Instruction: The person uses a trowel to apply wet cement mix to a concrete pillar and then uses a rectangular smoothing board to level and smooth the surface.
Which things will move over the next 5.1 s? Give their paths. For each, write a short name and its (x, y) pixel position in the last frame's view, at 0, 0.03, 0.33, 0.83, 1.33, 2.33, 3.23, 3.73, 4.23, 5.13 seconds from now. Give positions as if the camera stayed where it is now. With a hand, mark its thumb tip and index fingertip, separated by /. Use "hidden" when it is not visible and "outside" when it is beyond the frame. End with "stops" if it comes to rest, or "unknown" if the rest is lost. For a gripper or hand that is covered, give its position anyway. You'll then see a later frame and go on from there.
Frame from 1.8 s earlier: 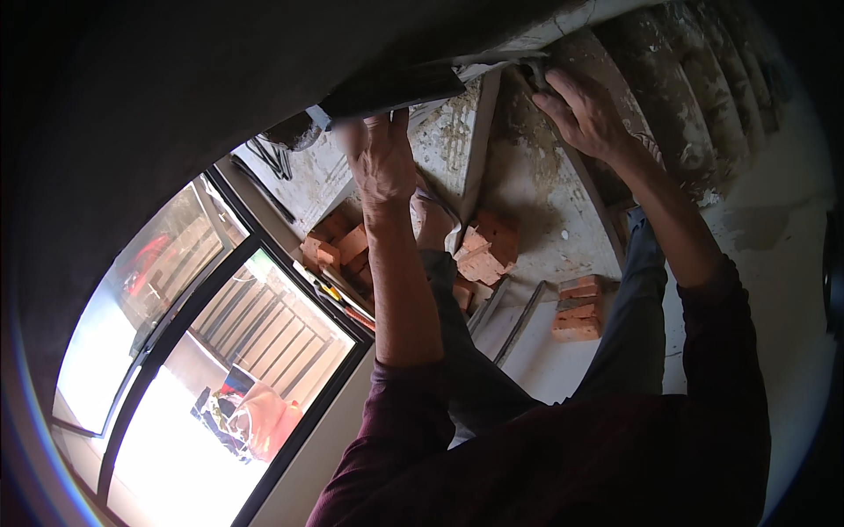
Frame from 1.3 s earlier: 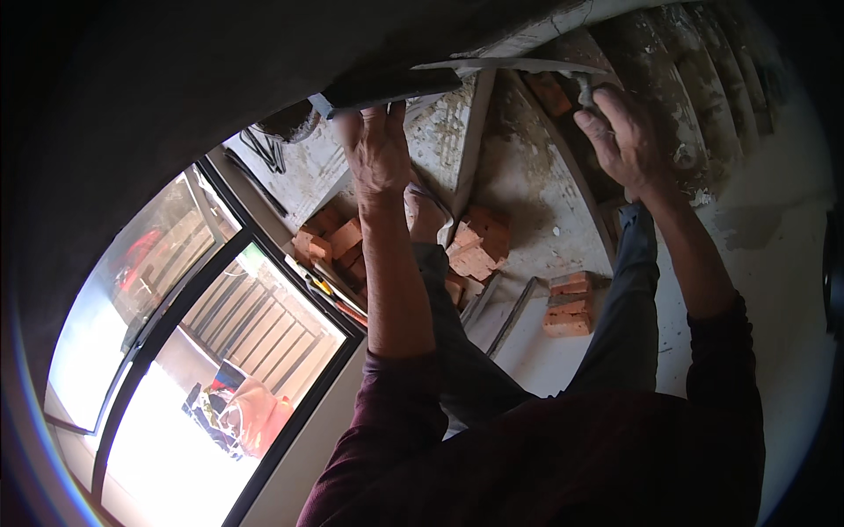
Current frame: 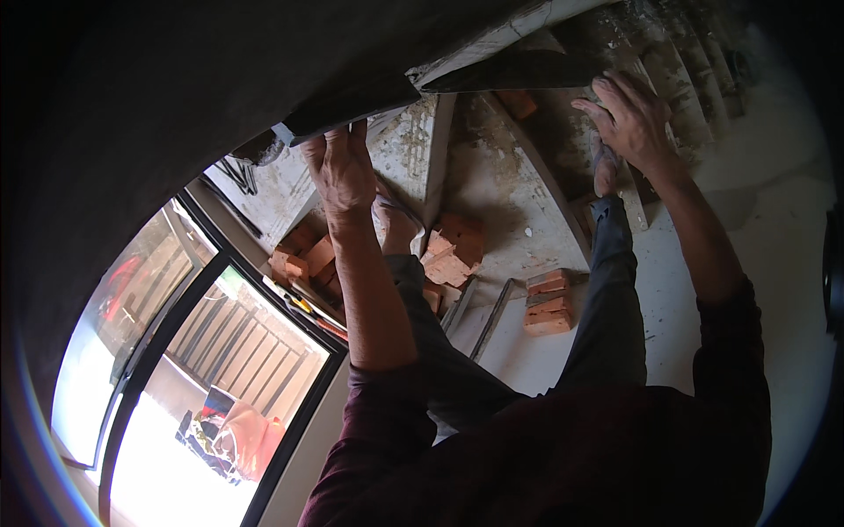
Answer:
pointed metal trowel with wooden handle: (547, 71) (543, 70) (527, 32) (453, 68) (532, 47) (650, 124) (460, 418) outside outside (612, 268)
dark rectangular smoothing board: (350, 105) (349, 105) (349, 105) (343, 114) (340, 111) (91, 308) (361, 412) (366, 420) (321, 397) (379, 316)
left hand: (330, 118)/(309, 91) (330, 118)/(310, 90) (329, 118)/(310, 92) (333, 116)/(315, 92) (329, 117)/(310, 91) (104, 253)/(107, 220) (386, 430)/(388, 409) (358, 429)/(346, 399) (334, 411)/(317, 378) (378, 331)/(371, 303)
right hand: (588, 98)/(594, 77) (586, 95)/(591, 75) (581, 70)/(586, 46) (490, 113)/(495, 92) (554, 88)/(561, 76) (662, 187)/(667, 169) (573, 437)/(561, 457) outside outside/(685, 508) (715, 278)/(717, 257)

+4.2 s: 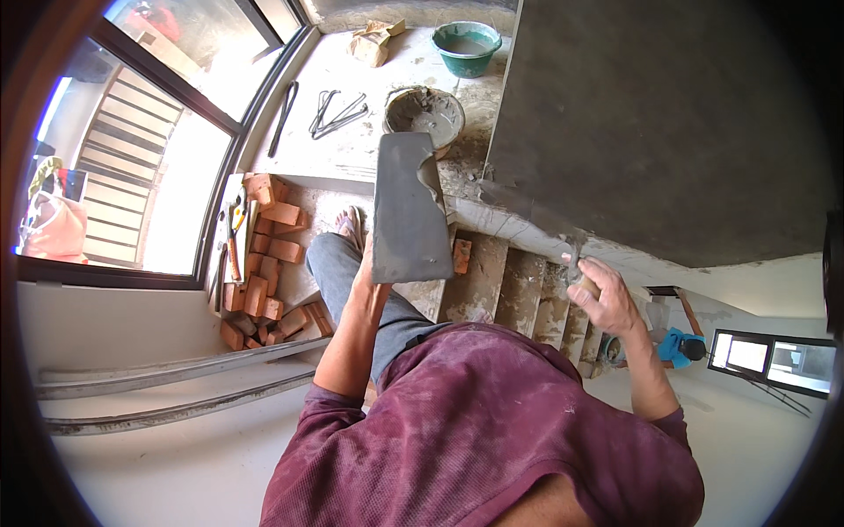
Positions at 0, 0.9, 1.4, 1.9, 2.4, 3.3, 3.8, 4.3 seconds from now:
pointed metal trowel with wooden handle: (575, 250) (529, 250) (517, 228) (503, 206) (495, 196) (503, 197) (487, 193) (489, 199)
dark rectangular smoothing board: (410, 211) (429, 226) (459, 168) stops
left hand: (417, 218)/(422, 204) (421, 230)/(431, 220) (453, 165)/(455, 152) (451, 167)/(458, 153) (453, 169)/(460, 156) stops
right hand: (569, 288)/(567, 272) (556, 267)/(559, 252) (525, 254)/(532, 244) (507, 235)/(513, 226) (498, 224)/(502, 215) (499, 225)/(508, 218) (482, 213)/(489, 208) (484, 217)/(493, 213)

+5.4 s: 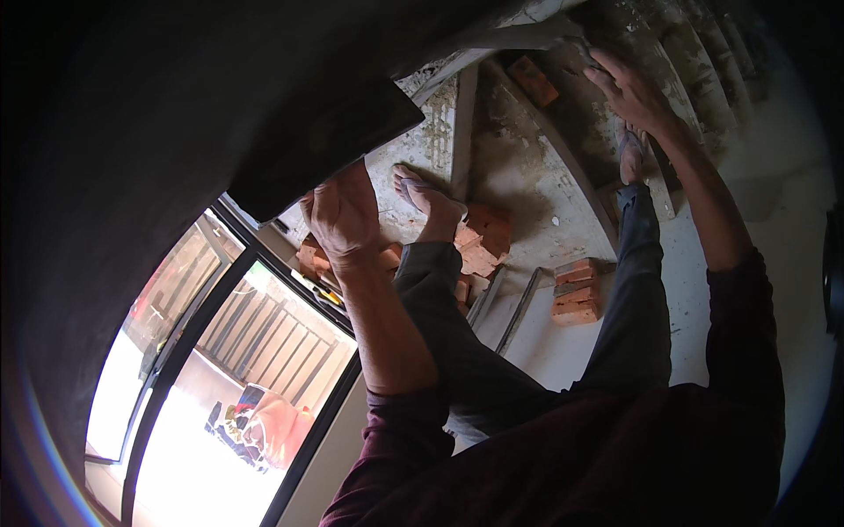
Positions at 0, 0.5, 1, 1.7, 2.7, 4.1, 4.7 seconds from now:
pointed metal trowel with wooden handle: (547, 34) (534, 28) hidden (748, 145) (504, 14) (670, 64) (591, 78)
dark rectangular smoothing board: (326, 148) (336, 127) (340, 91) (188, 237) (362, 71) hidden hidden
left hand: (322, 166)/(302, 128) (321, 150)/(294, 116) (330, 122)/(311, 86) (155, 267)/(137, 244) (339, 97)/(323, 67) (213, 352)/(191, 331) (256, 297)/(249, 279)
right hand: (588, 73)/(591, 50) (609, 63)/(598, 34) unknown

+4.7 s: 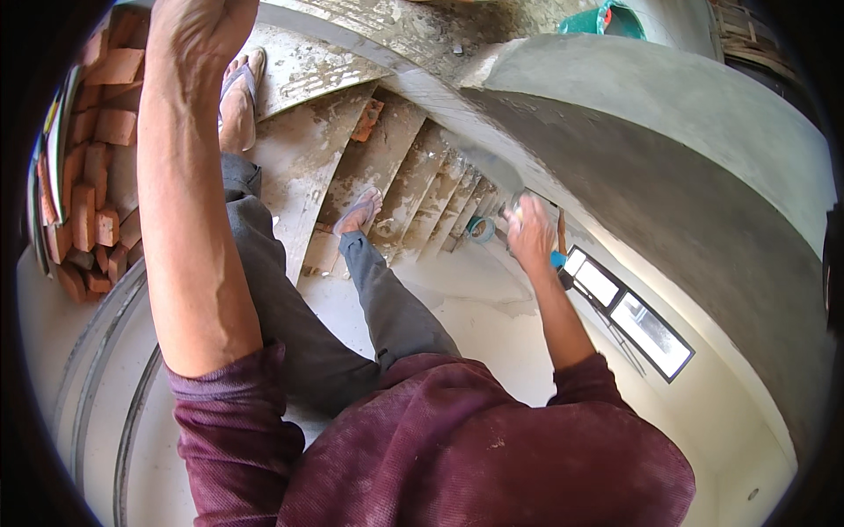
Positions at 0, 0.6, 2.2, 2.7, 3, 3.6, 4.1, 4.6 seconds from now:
pointed metal trowel with wooden handle: (494, 174) (573, 147) (496, 93) (497, 108) (484, 81) (490, 92) (506, 97) (517, 151)
dark rectangular smoothing board: hidden outside (516, 75) (513, 60) (520, 59) (515, 58) (508, 59) (507, 62)
right hand: (510, 213)/(521, 202) (565, 188)/(578, 177) (474, 129)/(477, 120) (474, 142)/(477, 135) (462, 112)/(465, 106) (469, 122)/(474, 117) (486, 136)/(494, 131) (497, 174)/(507, 172)

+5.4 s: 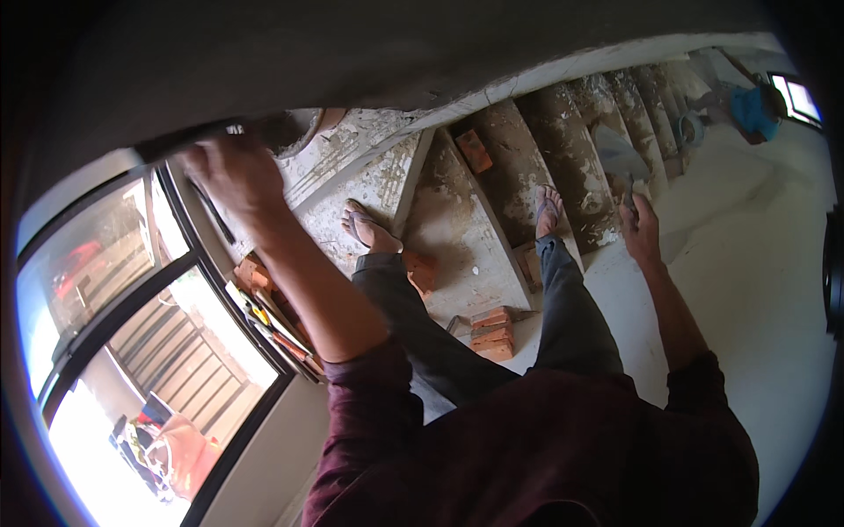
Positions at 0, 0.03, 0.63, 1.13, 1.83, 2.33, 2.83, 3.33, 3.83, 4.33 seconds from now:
pointed metal trowel with wooden handle: (622, 165) (625, 164) (414, 213) (229, 195) (222, 190) (250, 124) (197, 135) (164, 39) (213, 83) (213, 83)
dark rectangular smoothing board: (185, 137) (130, 159) (313, 359) (319, 351) (193, 307) (289, 351) (250, 346) (247, 220) (225, 232) (212, 242)
wide green water bucket: hidden hidden outside outside outside outside outside outside outside (235, 37)
left hand: (241, 114)/(210, 92) (178, 135)/(146, 123) (309, 372)/(301, 349) (315, 367)/(313, 345) (191, 326)/(189, 302) (292, 372)/(286, 353) (258, 362)/(249, 344) (245, 230)/(246, 213) (220, 248)/(225, 228) (212, 251)/(213, 237)
right hand: (623, 205)/(627, 194) (624, 210)/(628, 197) (503, 273)/(491, 217) (285, 241)/(286, 194) (281, 203)/(286, 193) (284, 145)/(284, 125) (247, 129)/(240, 106) outside outside (241, 57)/(243, 55)

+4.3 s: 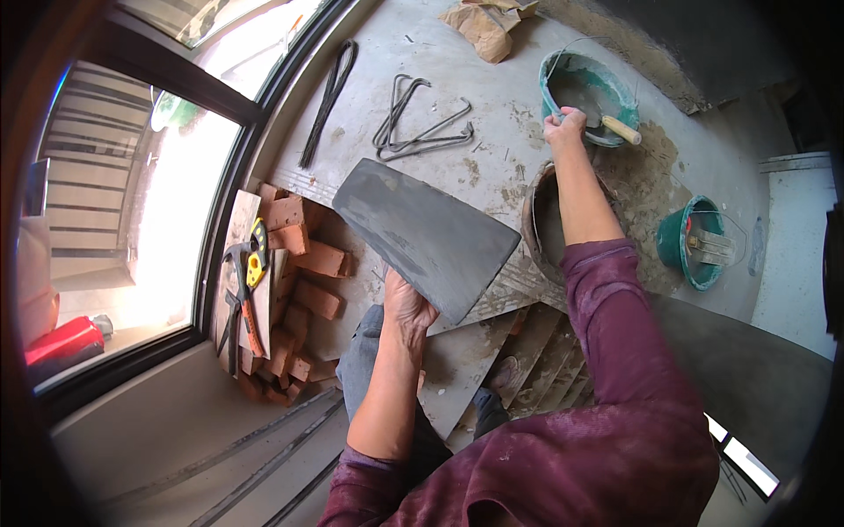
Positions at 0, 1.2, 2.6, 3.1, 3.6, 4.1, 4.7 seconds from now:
dark rectangular smoothing board: (426, 237) (534, 117) (654, 422) (726, 448) (699, 418) (684, 424) (634, 414)
wide green water bucket: (588, 99) (546, 105) stops
left hand: (417, 248)/(427, 230) (394, 209)/(402, 195) (713, 312)/(753, 296) (720, 365)/(777, 358) (720, 366)/(776, 352) (700, 296)/(734, 260) (642, 143)/(650, 121)
right hand: (567, 110)/(565, 108) (536, 105)/(540, 101) (641, 428)/(667, 431) (702, 447)/(723, 471) (691, 425)/(708, 440) (683, 425)/(701, 440) (629, 418)/(649, 427)

